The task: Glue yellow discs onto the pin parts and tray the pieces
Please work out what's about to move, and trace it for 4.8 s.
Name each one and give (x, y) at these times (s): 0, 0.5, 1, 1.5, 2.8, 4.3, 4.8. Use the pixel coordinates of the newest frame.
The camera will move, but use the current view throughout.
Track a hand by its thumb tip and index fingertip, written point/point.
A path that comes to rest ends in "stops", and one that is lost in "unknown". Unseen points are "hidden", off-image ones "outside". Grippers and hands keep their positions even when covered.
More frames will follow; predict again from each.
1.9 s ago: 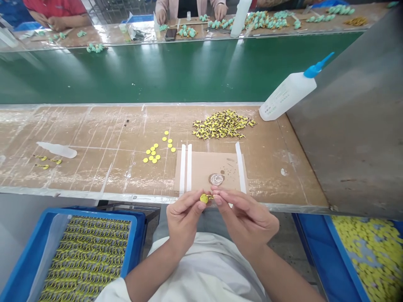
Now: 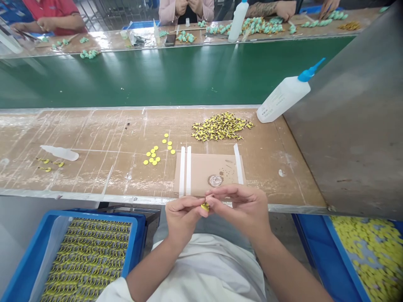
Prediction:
yellow disc: (205, 207) (210, 232) (213, 232) (208, 227) (207, 223) outside hidden
yellow and black pin part: (207, 204) (209, 225) (212, 225) (207, 215) (209, 214) outside hidden
left hand: (208, 211)/(202, 203) (218, 245)/(183, 203) (219, 243)/(178, 197) (217, 241)/(173, 186) (211, 237)/(184, 176) outside outside
right hand: (208, 199)/(211, 196) (210, 221)/(212, 212) (208, 223)/(214, 213) (215, 225)/(218, 214) (222, 236)/(226, 215) unknown

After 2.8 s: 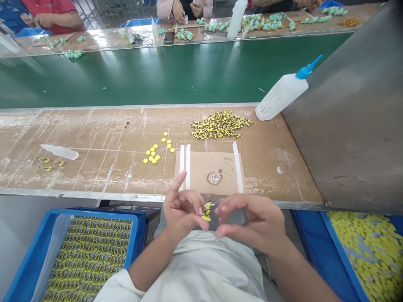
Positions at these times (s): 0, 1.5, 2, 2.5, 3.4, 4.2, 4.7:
yellow disc: (206, 218) outside hidden hidden hidden hidden hidden
yellow and black pin part: (208, 209) outside hidden hidden hidden hidden hidden
yellow disc: hidden hidden hidden hidden hidden (152, 151) (165, 175)
left hand: (209, 231)/(183, 173) outside outside outside (155, 153)/(155, 150) (157, 150)/(151, 143) unknown

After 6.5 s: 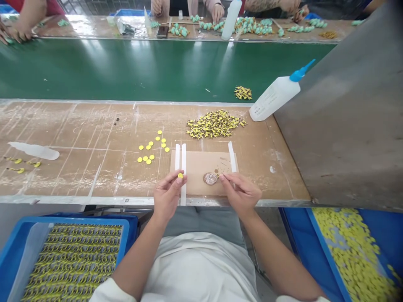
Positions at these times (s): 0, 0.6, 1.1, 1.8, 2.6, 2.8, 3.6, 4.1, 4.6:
yellow disc: (180, 176) (179, 176) (179, 176) (180, 179) (197, 193) (197, 193) (196, 194) (197, 195) (200, 214)
yellow and black pin part: (217, 174) (217, 175) (218, 174) (226, 174) (203, 192) (202, 192) (200, 194) (199, 193) (201, 208)
left hand: (181, 179)/(178, 171) (179, 179)/(177, 172) (179, 179)/(177, 172) (179, 182)/(177, 174) (196, 194)/(195, 185) (196, 195)/(195, 186) (196, 197)/(194, 188) (197, 199)/(194, 190) (206, 222)/(197, 204)
right hand: (222, 178)/(224, 176) (221, 177)/(222, 175) (225, 176)/(223, 173) (231, 174)/(233, 171) (210, 195)/(212, 193) (209, 195)/(211, 193) (207, 195)/(208, 196) (205, 193)/(206, 193) (204, 208)/(206, 201)

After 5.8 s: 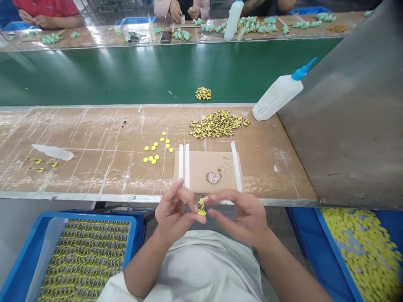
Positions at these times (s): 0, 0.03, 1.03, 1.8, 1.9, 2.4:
yellow disc: (201, 212) (201, 211) (209, 214) (204, 203) stops
left hand: (206, 220)/(180, 180) (206, 218)/(180, 179) (210, 221)/(189, 179) (208, 209)/(198, 195) (207, 208)/(197, 193) (204, 209)/(192, 190)
right hand: (209, 211)/(209, 199) (208, 214)/(209, 205) (215, 212)/(214, 220) (211, 207)/(208, 208) (211, 207)/(207, 209) (209, 207)/(209, 194)

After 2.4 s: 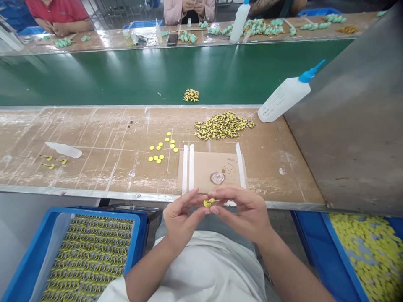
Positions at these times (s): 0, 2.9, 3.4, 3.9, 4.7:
yellow disc: (207, 205) hidden hidden (85, 193) (114, 151)
yellow and black pin part: (212, 200) hidden hidden (83, 189) (113, 148)
small heap of yellow and black pin parts: (191, 95) (198, 110) hidden hidden hidden
right hand: (214, 207)/(214, 194) (201, 104)/(200, 106) (204, 107)/(204, 105) (179, 104)/(176, 101) (176, 105)/(180, 104)

